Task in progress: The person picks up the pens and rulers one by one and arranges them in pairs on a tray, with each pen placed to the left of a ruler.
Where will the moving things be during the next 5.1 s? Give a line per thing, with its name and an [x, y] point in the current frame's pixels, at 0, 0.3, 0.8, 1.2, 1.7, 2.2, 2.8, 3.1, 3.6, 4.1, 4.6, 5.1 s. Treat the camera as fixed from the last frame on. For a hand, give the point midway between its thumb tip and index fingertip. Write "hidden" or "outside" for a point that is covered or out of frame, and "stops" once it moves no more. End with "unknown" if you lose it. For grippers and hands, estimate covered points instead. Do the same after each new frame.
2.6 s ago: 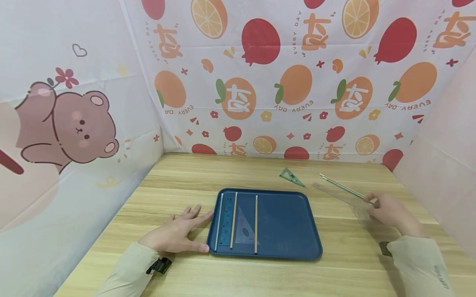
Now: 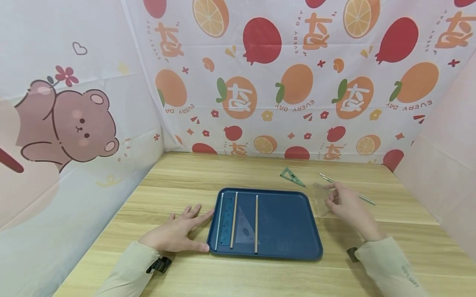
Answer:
clear plastic protractor: [322, 203] [314, 205] [304, 209] [295, 212] [287, 215] [283, 217] [280, 219] [279, 219] [279, 221] [277, 221] [274, 224] [273, 225]
right hand: [314, 197] [306, 199] [294, 202] [286, 206] [278, 208] [273, 210] [270, 212] [270, 213] [269, 214] [268, 216] [265, 219] [264, 222]

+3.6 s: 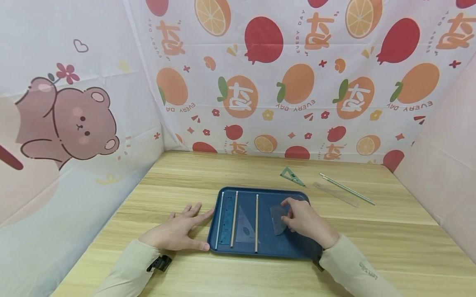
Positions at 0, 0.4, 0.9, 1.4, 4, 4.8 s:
clear plastic protractor: [279, 220] [278, 221] [275, 223] [273, 225] [268, 229] [268, 229]
right hand: [270, 214] [268, 216] [266, 218] [265, 221] [260, 227] [267, 222]

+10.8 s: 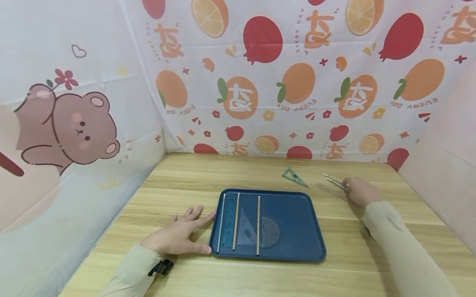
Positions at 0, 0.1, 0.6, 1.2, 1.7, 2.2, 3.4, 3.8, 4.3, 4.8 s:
green pencil: [347, 190] [346, 189] [339, 185] [335, 184] [324, 190] [317, 196] [295, 220] [290, 224] [285, 225] [284, 226]
right hand: [335, 191] [335, 190] [326, 184] [319, 180] [310, 179] [304, 179] [280, 203] [273, 208] [270, 211] [270, 212]

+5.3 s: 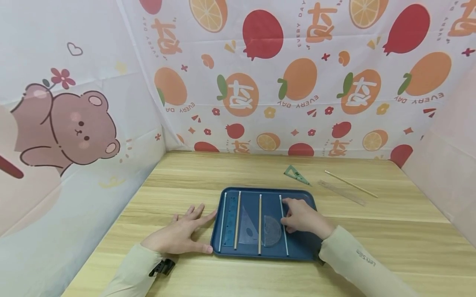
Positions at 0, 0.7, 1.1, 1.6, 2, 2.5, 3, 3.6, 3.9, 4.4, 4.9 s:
right hand: [270, 212] [269, 213] [274, 211] [286, 202] [297, 195] [315, 189] [334, 193] [346, 199] stops

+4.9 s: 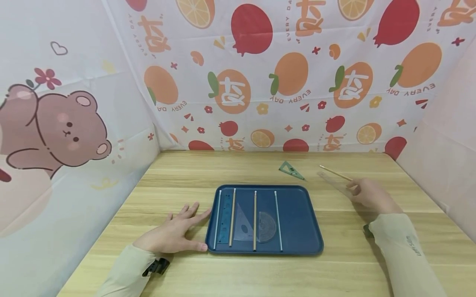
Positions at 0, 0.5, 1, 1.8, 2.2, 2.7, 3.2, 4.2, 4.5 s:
clear straight ruler: [338, 186] [335, 188] [331, 187] [326, 188] [324, 188] [325, 190] [325, 190] [329, 190] [329, 190]

